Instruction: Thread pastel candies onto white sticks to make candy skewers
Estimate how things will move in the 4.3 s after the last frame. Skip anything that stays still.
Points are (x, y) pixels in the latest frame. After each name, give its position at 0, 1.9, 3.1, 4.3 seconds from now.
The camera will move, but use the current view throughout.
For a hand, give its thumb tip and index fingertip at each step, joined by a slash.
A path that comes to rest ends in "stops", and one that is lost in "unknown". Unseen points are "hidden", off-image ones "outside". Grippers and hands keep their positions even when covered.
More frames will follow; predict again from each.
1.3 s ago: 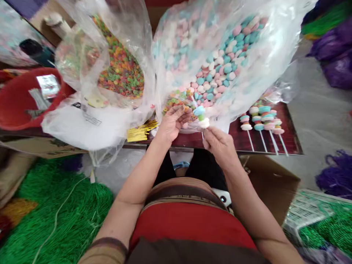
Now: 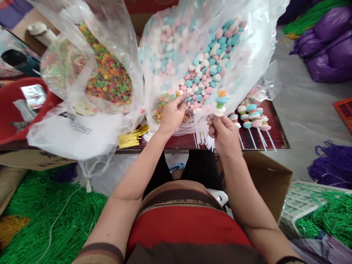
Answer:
candy skewer on white stick: (221, 105) (216, 89) (200, 113) (189, 133)
left hand: (188, 101)/(191, 97) (197, 106)/(196, 106) (183, 111)/(183, 116) (185, 119)/(186, 117)
right hand: (213, 114)/(209, 119) (209, 99)/(207, 107) (198, 124)/(191, 130) (193, 144)/(185, 147)

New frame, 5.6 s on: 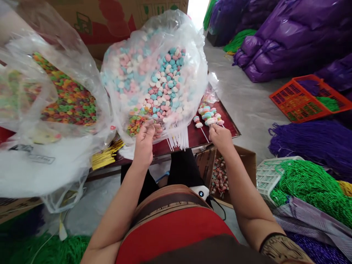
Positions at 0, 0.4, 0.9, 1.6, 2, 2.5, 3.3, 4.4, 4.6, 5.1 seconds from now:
candy skewer on white stick: (208, 116) (203, 120) stops
white stick: hidden hidden hidden (193, 159) (181, 154) (175, 152) (177, 142) hidden hidden (164, 117)
blue and white macaron candy: hidden hidden hidden hidden hidden hidden hidden (144, 111) (143, 120) (152, 127)
left hand: (154, 124)/(153, 121) (154, 127)/(155, 125) (163, 134)/(165, 131) (174, 139)/(177, 136) (177, 142)/(182, 139) (169, 136)/(168, 136) (175, 136)/(171, 139) (143, 112)/(145, 107) (142, 116)/(142, 118) (148, 124)/(148, 127)
right hand: (210, 128)/(206, 132) (194, 132)/(193, 129) (185, 149)/(184, 139) (195, 172)/(194, 170) (186, 170)/(185, 171) (182, 168)/(182, 168) (178, 143)/(174, 140) (168, 120)/(166, 120) (170, 120)/(168, 119) (153, 121)/(158, 126)

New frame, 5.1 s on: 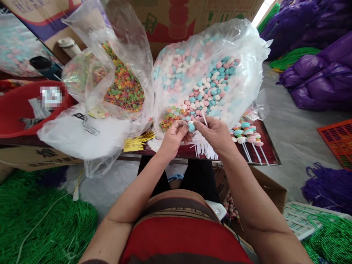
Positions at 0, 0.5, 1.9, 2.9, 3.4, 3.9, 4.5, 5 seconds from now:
white stick: (205, 120) (207, 131) (195, 148) (199, 143) (199, 144) (197, 146) (190, 142) (189, 145)
blue and white macaron candy: (191, 127) (193, 131) (192, 140) (201, 147) (201, 149) (198, 149) (192, 146) (191, 148)
left hand: (193, 123)/(186, 126) (195, 133)/(192, 128) (192, 140)/(191, 138) (174, 127)/(175, 127) (166, 129)/(169, 130) (167, 127)/(171, 125) (182, 126)/(180, 123) (188, 136)/(182, 131)
right hand: (194, 122)/(195, 127) (189, 131)/(196, 133) (192, 147)/(189, 156) (200, 151)/(195, 155) (199, 152)/(194, 156) (196, 153)/(191, 157) (191, 153)/(184, 153) (191, 155)/(182, 156)

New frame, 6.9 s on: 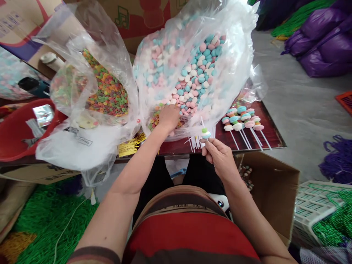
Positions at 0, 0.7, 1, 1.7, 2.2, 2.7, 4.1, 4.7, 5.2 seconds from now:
white stick: (205, 131) (204, 131) (203, 131) (205, 130) (186, 109) (191, 114) (189, 142) (200, 133) (200, 133)
blue and white macaron candy: (206, 135) (205, 137) (205, 137) (206, 134) (187, 111) (191, 117) (191, 143) (201, 136) (201, 136)
green gummy ring: (205, 131) (204, 132) (203, 133) (205, 129) (185, 107) (190, 111) (186, 139) (200, 131) (199, 131)
pink and blue macaron candy: hidden hidden (180, 111) (183, 112) (179, 119) (182, 126) (181, 133) (198, 125) (197, 126)
left hand: (178, 114)/(180, 114) (178, 114)/(181, 114) (181, 111)/(182, 111) (184, 113)/(184, 111) (181, 117)/(177, 118) (184, 128)/(182, 126) (183, 134)/(184, 132) (177, 119)/(181, 117) (169, 117)/(173, 116)
right hand: (203, 139)/(199, 143) (203, 141)/(199, 144) (202, 141)/(197, 145) (203, 139)/(199, 142) (179, 119)/(179, 117) (182, 124)/(182, 125) (191, 149)/(190, 157) (197, 140)/(193, 142) (197, 140)/(193, 143)

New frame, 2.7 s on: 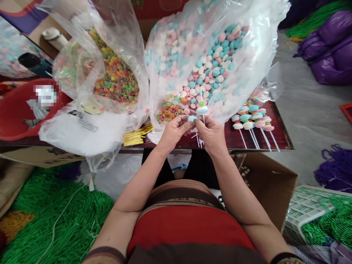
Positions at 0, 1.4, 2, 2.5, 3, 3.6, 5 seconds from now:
white stick: (202, 107) (198, 136) (210, 127) (210, 127) (277, 104) (217, 125) (194, 135)
blue and white macaron candy: (202, 111) (200, 136) (212, 130) (210, 131) (267, 121) (217, 129) (197, 138)
green gummy ring: (202, 104) (196, 132) (210, 125) (209, 125) (272, 111) (217, 123) (194, 134)
pink and blue macaron candy: (193, 119) (191, 126) (209, 119) (208, 120) (283, 97) (216, 116) (190, 130)
left hand: (196, 120)/(192, 119) (193, 127)/(193, 125) (186, 112)/(190, 111) (177, 109)/(180, 109) (177, 111)/(179, 112) (180, 114)/(182, 115) (188, 126)/(186, 124)
right hand: (192, 117)/(191, 118) (200, 143)/(198, 151) (208, 134)/(202, 136) (207, 135)/(201, 138) (241, 127)/(232, 125) (212, 135)/(207, 136) (196, 144)/(192, 148)

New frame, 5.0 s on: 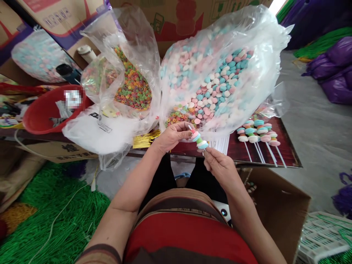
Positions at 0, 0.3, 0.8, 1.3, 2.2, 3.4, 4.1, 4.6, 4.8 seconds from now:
white stick: (200, 142) (205, 138) (200, 143) (202, 145) (214, 137) (228, 127) (232, 133) (219, 108) (213, 110)
blue and white macaron candy: (202, 145) (206, 142) (203, 147) (205, 149) (215, 139) (229, 131) (233, 138) (219, 112) (213, 114)
green gummy ring: (200, 141) (205, 138) (200, 143) (202, 144) (213, 135) (228, 127) (232, 133) (219, 107) (213, 109)
pink and blue macaron candy: (196, 136) (203, 133) (198, 138) (199, 140) (212, 131) (229, 122) (233, 128) (220, 101) (212, 105)
red gummy ring: (193, 131) (202, 129) (196, 134) (196, 136) (211, 129) (229, 117) (233, 124) (221, 98) (212, 101)
orange gummy ring: hidden (185, 125) (190, 128) (192, 130) (211, 126) (229, 114) (234, 121) (221, 95) (213, 99)
white and pink macaron candy: hidden hidden hidden hidden hidden hidden hidden (203, 112) (203, 119)
left hand: (195, 132)/(193, 131) (189, 122)/(189, 123) (193, 125)/(192, 124) (198, 132)/(195, 123) (206, 123)/(204, 125) (195, 100)/(197, 103) (189, 102)/(191, 102) (204, 108)/(198, 111) (201, 114)/(198, 119)
right hand: (202, 150)/(197, 154) (202, 147)/(197, 151) (203, 151)/(196, 155) (207, 153)/(201, 159) (213, 143)/(211, 148) (223, 134)/(220, 137) (225, 138)/(223, 147) (209, 113)/(206, 119) (204, 115)/(204, 118)

